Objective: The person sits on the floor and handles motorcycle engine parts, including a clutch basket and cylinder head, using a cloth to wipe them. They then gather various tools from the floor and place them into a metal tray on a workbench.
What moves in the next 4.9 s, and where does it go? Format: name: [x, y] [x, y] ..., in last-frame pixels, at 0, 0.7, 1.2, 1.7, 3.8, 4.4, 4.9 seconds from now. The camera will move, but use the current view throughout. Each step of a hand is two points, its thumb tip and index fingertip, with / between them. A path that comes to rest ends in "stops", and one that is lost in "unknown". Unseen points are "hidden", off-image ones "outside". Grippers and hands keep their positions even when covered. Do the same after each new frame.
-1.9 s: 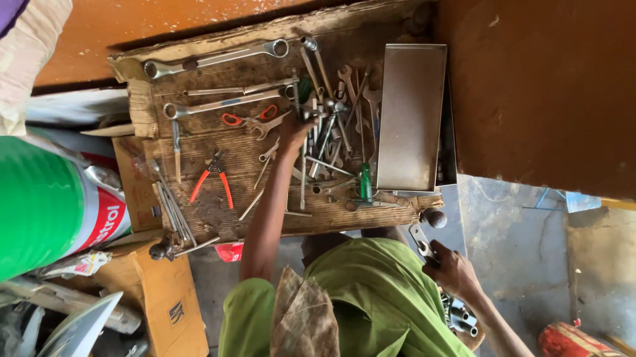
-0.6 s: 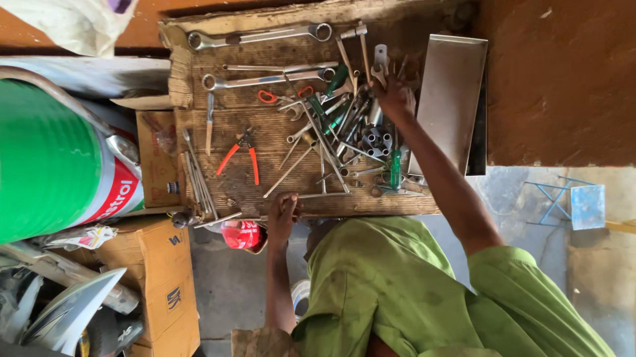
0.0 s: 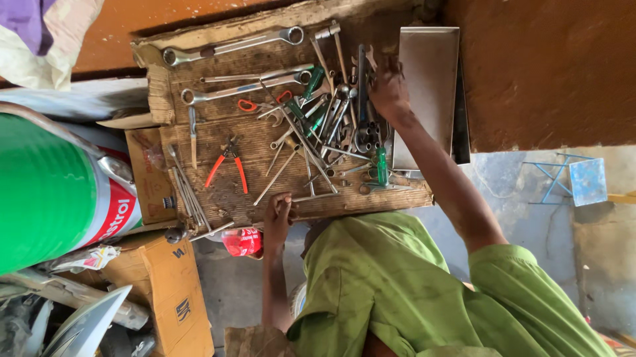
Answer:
flat-handled clutch holder tool: [363, 101] [363, 101] [363, 101] [363, 101] [439, 226] [438, 239] [368, 244]
rectangular metal tray lid: [427, 94] [427, 94] [429, 90] [276, 123] [412, 105] [450, 96] hidden
steel socket: hidden hidden [412, 122] [398, 160] hidden hidden hidden
left hand: [288, 200]/[290, 197] [337, 185]/[336, 180] [405, 140]/[396, 142] [267, 187]/[269, 189] [383, 150]/[381, 146] [410, 160]/[397, 152] [326, 344]/[329, 334]
right hand: [370, 80]/[378, 58] [359, 109]/[361, 78] [407, 129]/[428, 121] [389, 158]/[404, 138] [448, 277]/[438, 245] [478, 288]/[449, 252] [399, 264]/[379, 240]

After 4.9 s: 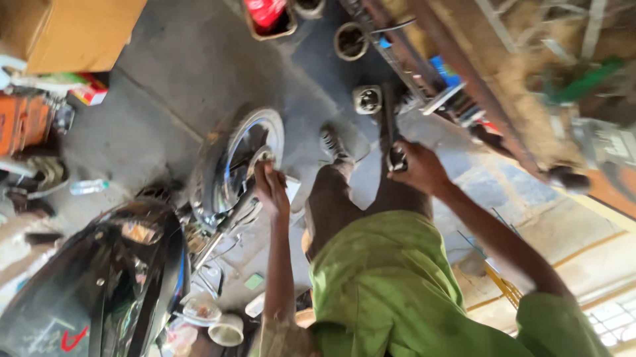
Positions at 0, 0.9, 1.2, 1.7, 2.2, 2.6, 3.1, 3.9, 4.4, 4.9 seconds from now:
flat-handled clutch holder tool: [390, 134] [366, 44] hidden hidden hidden hidden hidden hidden hidden hidden
dirty cloth rag: [288, 340] [288, 340] [288, 340] outside [396, 327] [371, 271] [365, 322] [340, 331] outside outside
left hand: [267, 167]/[274, 162] [327, 255]/[330, 252] [317, 256]/[320, 238] outside [388, 323]/[383, 340] [368, 265]/[359, 259] [378, 271]/[359, 228] [323, 303]/[313, 298] outside/[277, 344] outside
right hand: [390, 176]/[397, 142] [368, 72]/[371, 30] [361, 146]/[351, 130] [403, 121]/[389, 111] [380, 195]/[370, 194] [405, 242]/[381, 238] [355, 289]/[350, 270] [334, 276]/[331, 271] [268, 300]/[279, 306] [259, 345]/[259, 338]

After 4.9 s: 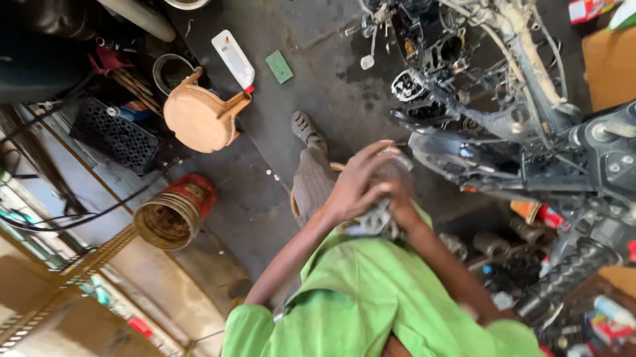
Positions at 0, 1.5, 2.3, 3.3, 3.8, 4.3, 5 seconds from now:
dirty cloth rag: [380, 203] hidden outside stops
small silver open-end wrench: hidden hidden outside [326, 132] [342, 221] [410, 246] [455, 318]
right hand: [376, 182]/[370, 173] outside outside [321, 126]/[317, 117] [341, 214]/[338, 203] [407, 244]/[403, 236] [468, 323]/[464, 316]

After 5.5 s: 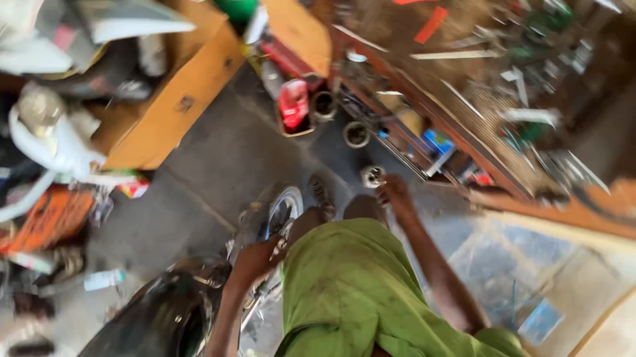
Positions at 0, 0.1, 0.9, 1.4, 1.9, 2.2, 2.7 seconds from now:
left hand: [286, 252]/[282, 237] [284, 242]/[277, 228] [257, 201]/[245, 201] [93, 180]/[75, 186] [107, 274]/[100, 252] [33, 262]/[29, 254] [64, 202]/[77, 200]
right hand: [380, 176]/[377, 175] [345, 189]/[343, 184] [223, 76]/[224, 78] [154, 188]/[153, 199] [24, 263]/[49, 277] [7, 282]/[28, 287] [56, 239]/[62, 241]

